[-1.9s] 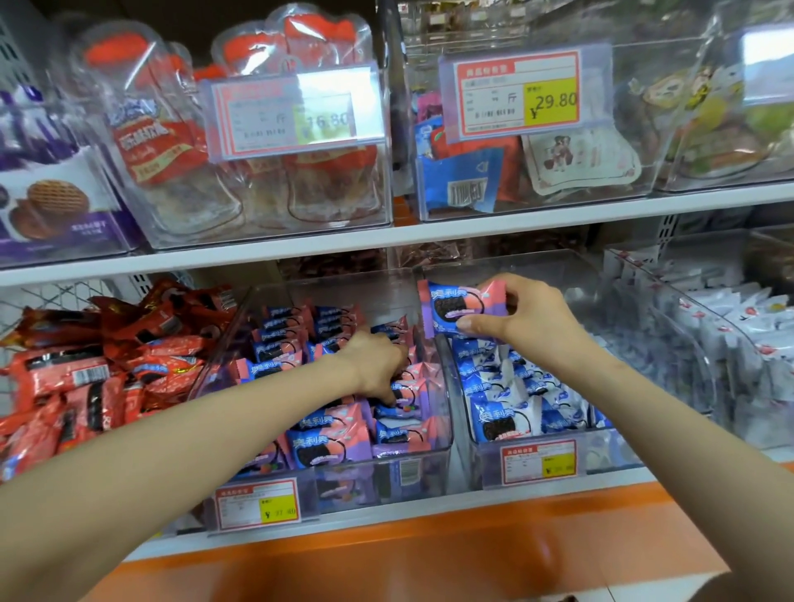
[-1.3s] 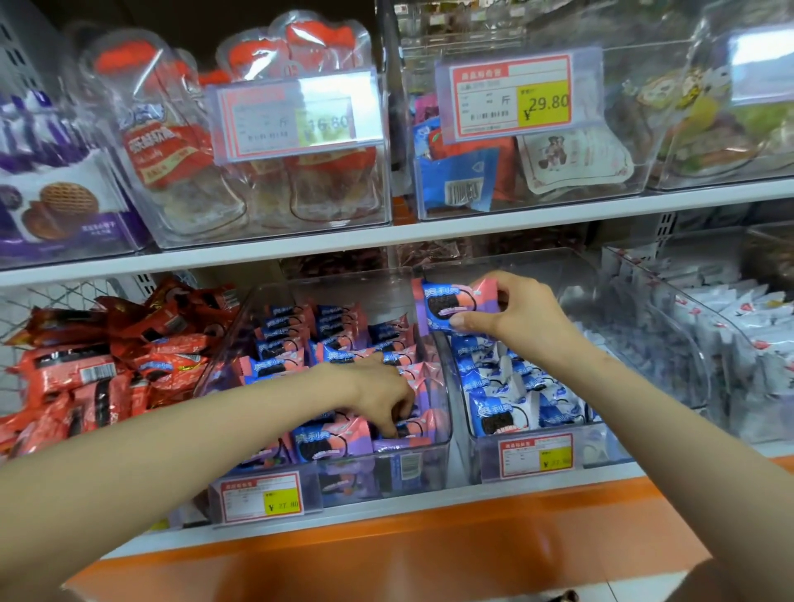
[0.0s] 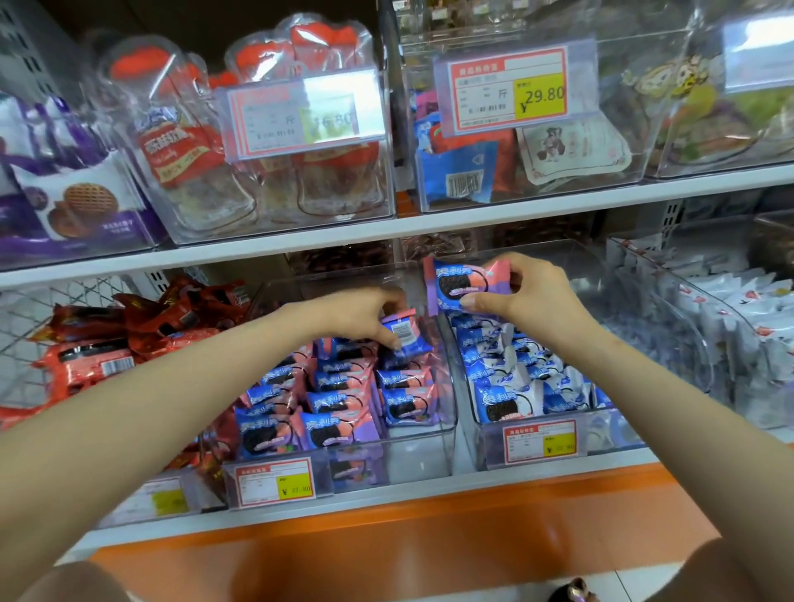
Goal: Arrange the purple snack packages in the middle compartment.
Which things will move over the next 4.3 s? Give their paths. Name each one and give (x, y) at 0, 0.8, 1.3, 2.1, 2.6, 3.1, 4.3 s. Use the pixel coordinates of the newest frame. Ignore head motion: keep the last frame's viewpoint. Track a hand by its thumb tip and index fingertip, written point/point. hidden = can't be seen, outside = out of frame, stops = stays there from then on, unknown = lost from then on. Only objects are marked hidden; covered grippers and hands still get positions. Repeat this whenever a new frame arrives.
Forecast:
purple and blue cookie packet: (465, 284) (461, 290) (462, 288) (464, 287) (461, 289) (445, 292) (407, 417)
purple and blue cookie packet: (404, 334) (407, 368) (407, 367) (412, 396) (420, 412) (410, 420) hidden
left hand: (401, 344)/(397, 314) (413, 380)/(409, 340) (408, 363)/(386, 342) (402, 404)/(404, 376) (423, 422)/(411, 390) (399, 296)/(398, 291) (396, 414)/(396, 391)
right hand: (459, 297)/(476, 285) (455, 303)/(472, 293) (455, 302)/(472, 291) (458, 301)/(475, 290) (456, 302)/(472, 290) (443, 308)/(456, 288) (400, 381)/(397, 356)

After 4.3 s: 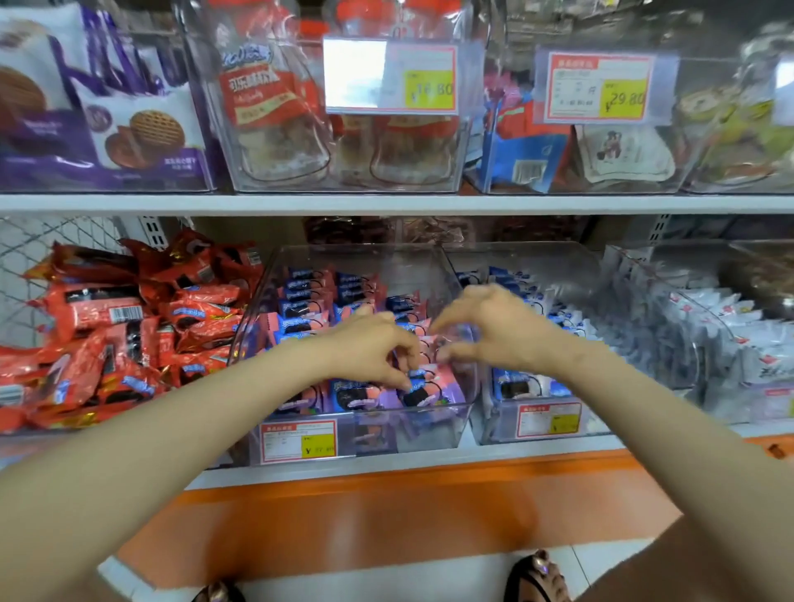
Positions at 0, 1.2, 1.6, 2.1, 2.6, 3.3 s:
left hand: (416, 385)/(415, 365) (427, 406)/(424, 395) (356, 324)/(351, 318) (342, 383)/(328, 368) (360, 317)/(361, 304) (350, 311)/(345, 302)
right hand: (429, 354)/(423, 330) (483, 319)/(481, 325) (435, 325)/(431, 325) (359, 399)/(367, 373) (356, 398)/(373, 382) (376, 302)/(376, 299)

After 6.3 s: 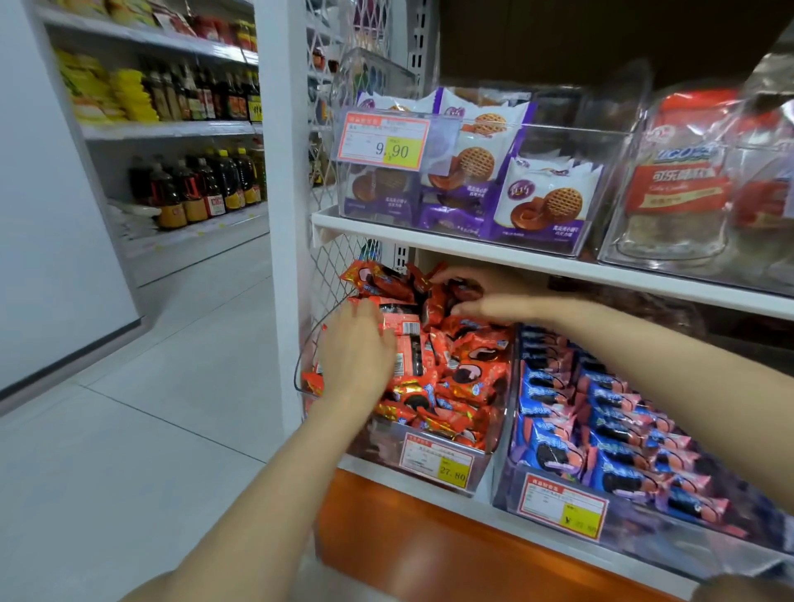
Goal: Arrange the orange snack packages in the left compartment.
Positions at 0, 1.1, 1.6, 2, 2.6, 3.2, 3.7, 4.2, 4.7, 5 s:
orange cookie packet: (395, 318) (414, 335) (464, 380) (466, 389) (482, 393) (484, 411) stops
orange cookie packet: hidden hidden hidden hidden hidden (413, 393) (441, 348) (436, 354) stops
orange cookie packet: hidden hidden hidden hidden hidden hidden hidden (369, 374) (395, 344) (489, 333)
left hand: (386, 321)/(376, 310) (424, 350)/(404, 326) (461, 385)/(445, 380) (432, 427)/(433, 401) (463, 400)/(455, 403) (379, 386)/(356, 334) (378, 387)/(354, 351) (378, 377)/(365, 345) (392, 332)/(388, 312) (362, 388)/(360, 366)
right hand: (439, 313)/(421, 283) (492, 366)/(469, 359) (473, 394)/(448, 352) (467, 400)/(458, 351) (475, 405)/(472, 385) (412, 422)/(398, 390) (438, 343)/(435, 321) (427, 328)/(422, 316) (384, 363)/(393, 333) (483, 345)/(475, 310)

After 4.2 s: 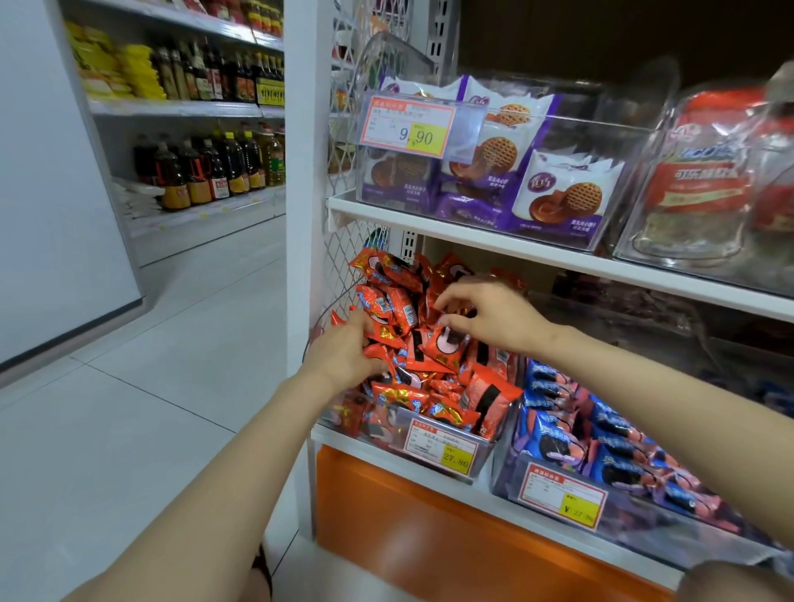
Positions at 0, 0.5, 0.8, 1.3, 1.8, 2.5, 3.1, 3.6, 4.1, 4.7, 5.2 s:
orange cookie packet: (378, 360) (408, 331) (499, 325) (493, 332) (493, 338) (493, 338) (493, 338) (493, 338) (493, 338) (493, 338) hidden
orange cookie packet: hidden hidden hidden (352, 321) (334, 344) (351, 354) (392, 326) (460, 361) (444, 369) stops
orange cookie packet: hidden hidden hidden hidden hidden (375, 322) (413, 289) (500, 305) (472, 289) hidden hidden
left hand: (385, 364)/(373, 332) (403, 319)/(401, 299) (370, 374)/(368, 353) (365, 325)/(364, 319) (438, 360)/(430, 360) (344, 340)/(344, 321) (397, 338)/(384, 302) (450, 358)/(441, 338) (425, 322)/(414, 308) (379, 273)/(372, 245) (440, 305)/(438, 305)
right hand: (436, 317)/(432, 306) (393, 349)/(403, 321) (491, 337)/(484, 302) (493, 325)/(482, 296) (456, 307)/(445, 296) (372, 354)/(361, 300) (431, 303)/(414, 278) (513, 324)/(487, 294) (468, 296)/(461, 264) (458, 286)/(446, 263) (495, 339)/(476, 321)

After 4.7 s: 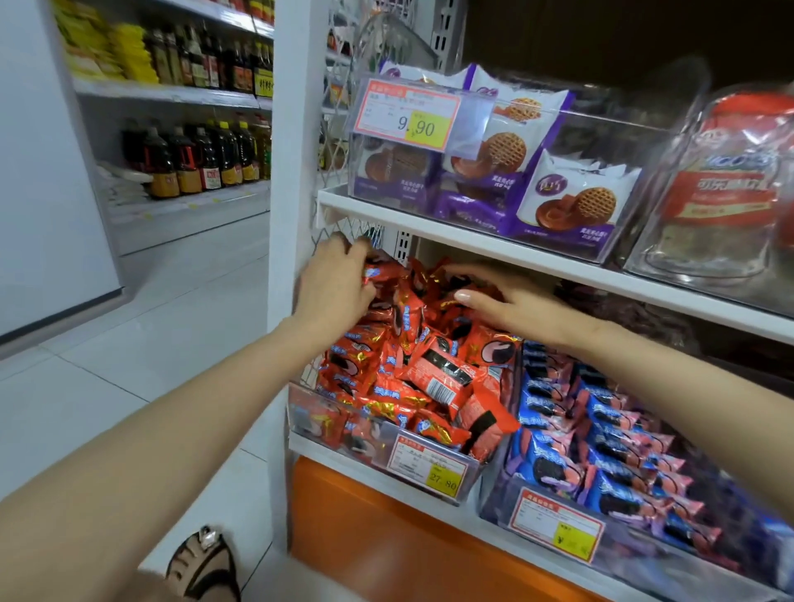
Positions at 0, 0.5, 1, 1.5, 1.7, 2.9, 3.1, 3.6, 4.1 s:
orange cookie packet: hidden hidden (367, 339) (279, 367) (264, 362) (326, 360) (323, 365) (328, 377) (328, 377)
orange cookie packet: (382, 269) (370, 269) (370, 269) (370, 269) (370, 269) (370, 269) (370, 269) (361, 266) (366, 273)
left hand: (370, 275)/(363, 245) (433, 312)/(431, 312) (355, 357)/(354, 314) (295, 373)/(283, 354) (289, 365)/(274, 350) (284, 316)/(281, 306) (289, 321)/(286, 312) (317, 343)/(315, 335) (361, 318)/(343, 298)
right hand: (453, 294)/(441, 268) (491, 352)/(471, 332) (470, 343)/(452, 329) (344, 350)/(352, 326) (341, 375)/(360, 337) (338, 356)/(348, 342) (339, 373)/(348, 346) (361, 263)/(369, 264) (350, 287)/(359, 248)

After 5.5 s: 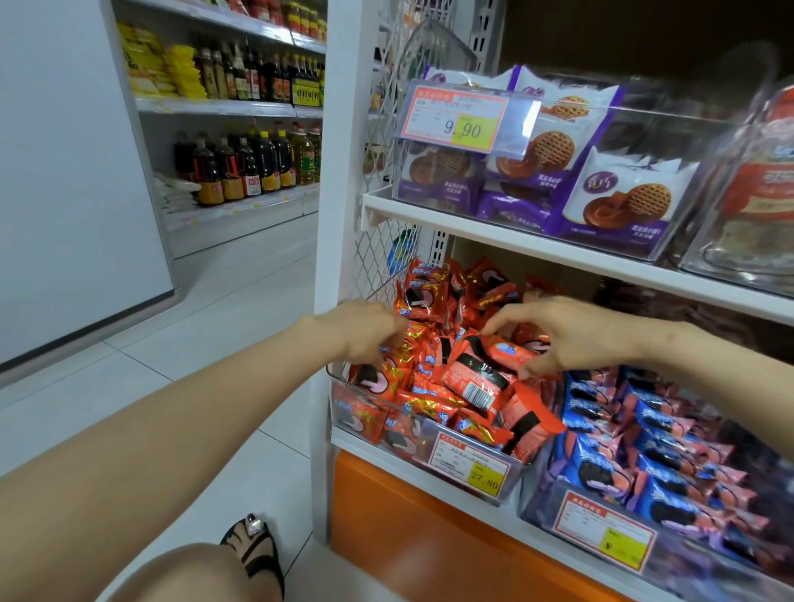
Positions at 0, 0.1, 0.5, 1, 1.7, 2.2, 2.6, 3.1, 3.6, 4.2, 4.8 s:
orange cookie packet: (510, 354) (510, 333) (435, 331) (389, 344) stops
orange cookie packet: hidden hidden hidden hidden hidden hidden hidden hidden (508, 296) (502, 309) (426, 301)
left hand: (391, 359)/(399, 336) (431, 316)/(418, 315) (419, 340)/(424, 315) (391, 352)/(398, 318) (365, 382)/(373, 359) (392, 336)/(397, 321) (416, 299)/(416, 267) (414, 304)/(439, 273) (517, 307)/(504, 270) (484, 290)/(482, 289) (422, 298)/(421, 277)
right hand: (512, 377)/(476, 329) (502, 359)/(476, 299) (442, 349)/(434, 288) (402, 362)/(403, 332) (471, 337)/(463, 336) (516, 305)/(501, 297) (534, 302)/(530, 283) (531, 302)/(525, 288) (546, 300)/(537, 290) (520, 298)/(533, 288) (542, 299)/(541, 284)

